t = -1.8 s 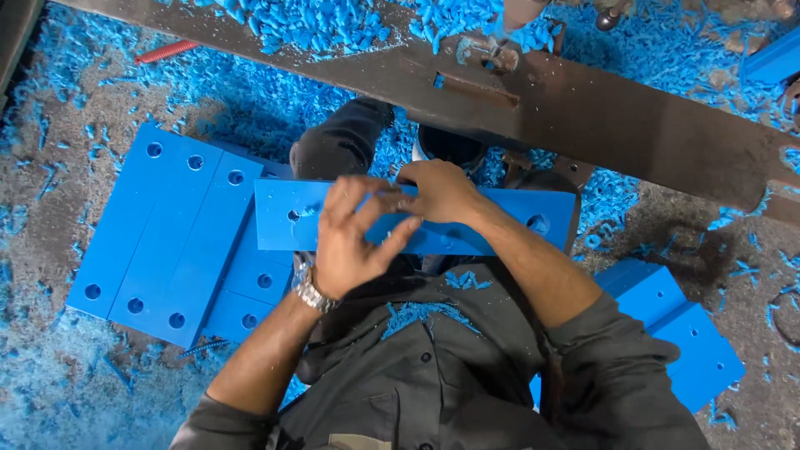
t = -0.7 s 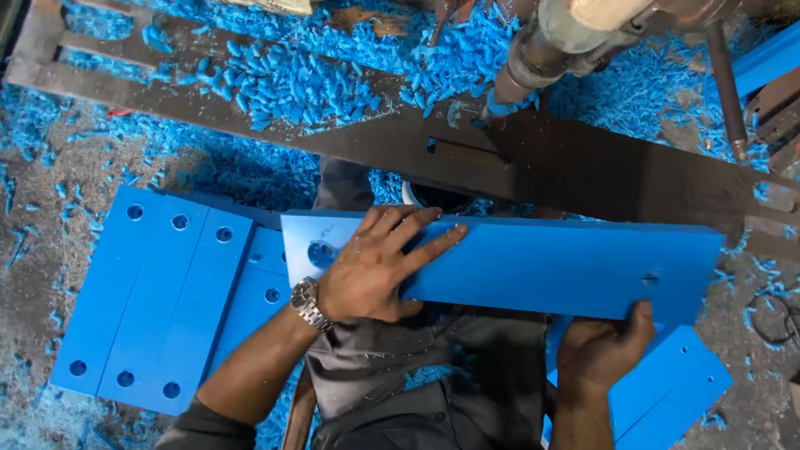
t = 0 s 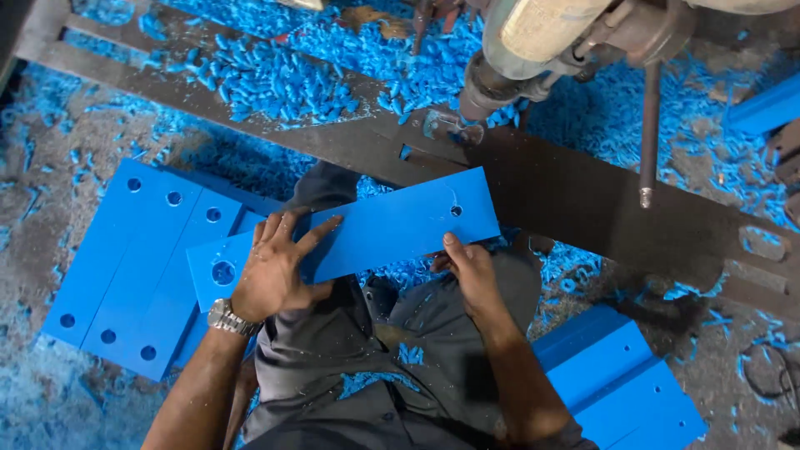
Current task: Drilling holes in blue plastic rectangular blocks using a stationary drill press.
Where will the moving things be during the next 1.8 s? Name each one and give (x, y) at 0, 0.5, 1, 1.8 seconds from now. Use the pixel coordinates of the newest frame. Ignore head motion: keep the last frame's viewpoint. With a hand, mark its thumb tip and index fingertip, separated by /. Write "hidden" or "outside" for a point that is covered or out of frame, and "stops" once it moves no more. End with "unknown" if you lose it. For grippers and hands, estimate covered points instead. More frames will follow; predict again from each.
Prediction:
blue plastic block with two holes: (344, 238) (313, 246) (323, 241) (345, 193)
drill press feed handle: (650, 125) (650, 125) (626, 106) (592, 100)
left hand: (330, 293)/(337, 220) (371, 264)/(374, 202) (385, 255)/(385, 192) (409, 202)/(406, 133)
right hand: (449, 238)/(439, 259) (479, 234)/(477, 220) (678, 38)/(698, 16) (578, 117)/(571, 146)

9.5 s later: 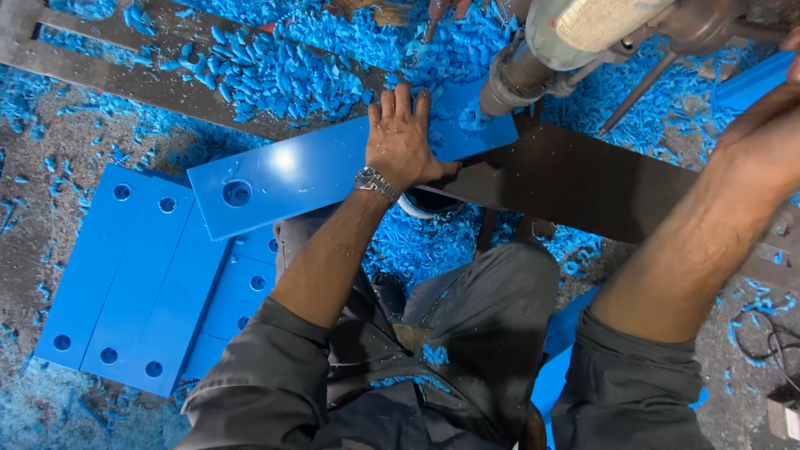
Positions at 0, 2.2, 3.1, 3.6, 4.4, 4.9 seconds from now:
drill press feed handle: (700, 35) (717, 42) stops
right hand: outside/(796, 88) outside/(779, 124) outside/(769, 127) (791, 144)/(755, 143) (799, 172)/(751, 173) outside/(749, 164)

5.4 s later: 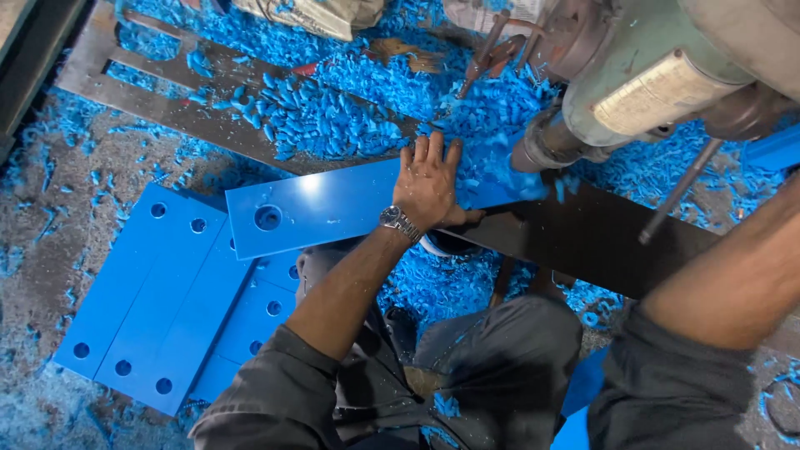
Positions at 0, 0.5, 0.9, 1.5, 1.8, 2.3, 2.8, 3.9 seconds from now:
blue plastic block with two holes: (385, 198) (384, 199) (377, 243) (407, 360) stops
drill press feed handle: (718, 123) (690, 136) (792, 229) outside outside hidden hidden hidden
left hand: (477, 218)/(455, 137) (475, 221)/(453, 141) (474, 259)/(446, 180) (498, 403)/(500, 316) (498, 396)/(500, 313) (500, 399)/(500, 313) (504, 401)/(504, 315) (536, 397)/(522, 314)

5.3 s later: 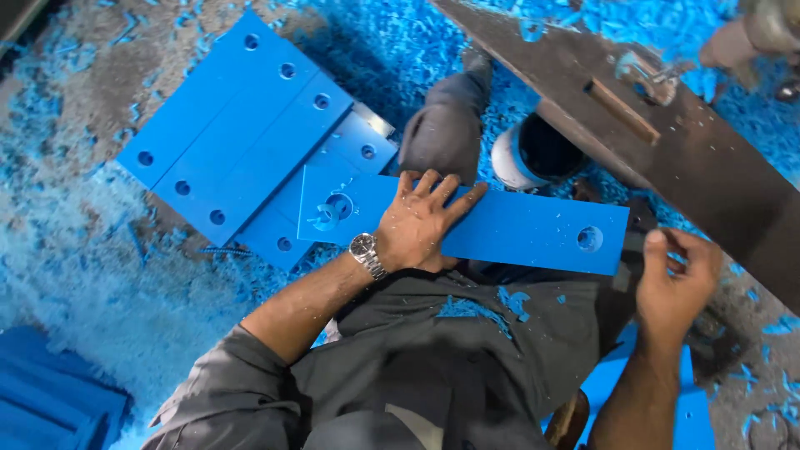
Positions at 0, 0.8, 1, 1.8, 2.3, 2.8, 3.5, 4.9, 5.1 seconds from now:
blue plastic block with two holes: (462, 222) (260, 239) (275, 214) (245, 233) (275, 182) (298, 183) stops
blue plastic block with two holes: (661, 409) (661, 409) (661, 409) (661, 409) (661, 409) (661, 409) (661, 409) (684, 422) (716, 419)
left hand: (447, 262)/(481, 183) (281, 271)/(241, 228) (302, 241)/(267, 194) (271, 256)/(226, 218) (304, 206)/(267, 162) (398, 140)/(390, 110) (627, 354)/(636, 328) (606, 370)/(616, 350) (621, 384)/(656, 376)
right hand: (651, 237)/(660, 240) (465, 221)/(473, 217) (465, 224)/(475, 220) (453, 228)/(460, 219) (463, 224)/(471, 220) (505, 228)/(515, 225) (605, 368)/(635, 400) (600, 387)/(615, 422) (595, 405)/(639, 427)

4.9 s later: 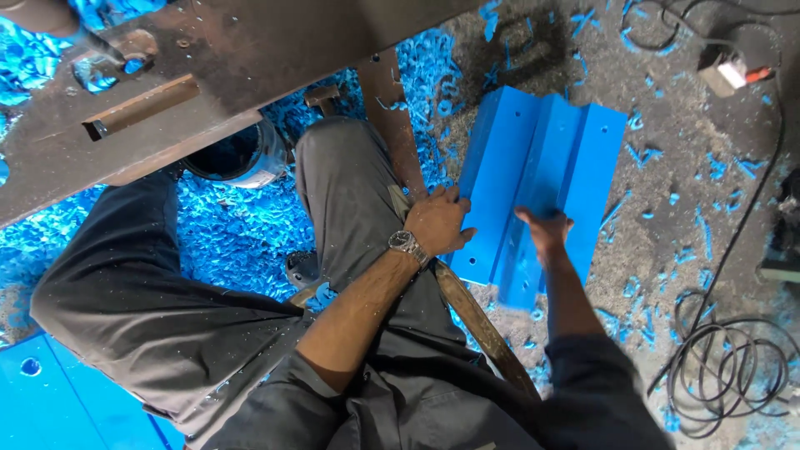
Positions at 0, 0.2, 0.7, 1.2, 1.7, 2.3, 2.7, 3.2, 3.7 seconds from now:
blue plastic block with two holes: (540, 200) (516, 212) (229, 298) (29, 362) (76, 316) (111, 295) (94, 303) (48, 320) (44, 315)
left hand: (470, 234)/(461, 210) (469, 250)/(475, 217) (342, 304)/(325, 208) (142, 352)/(61, 290) (154, 315)/(75, 263) (134, 112)/(108, 93) outside (188, 289)/(106, 230) (180, 286)/(112, 225)
right hand: (514, 212)/(554, 212) (509, 245)/(549, 215) (383, 283)/(356, 209) (351, 163)/(356, 127) (246, 158)/(247, 167) (248, 173)/(249, 178) (235, 177)/(235, 184) outside outside

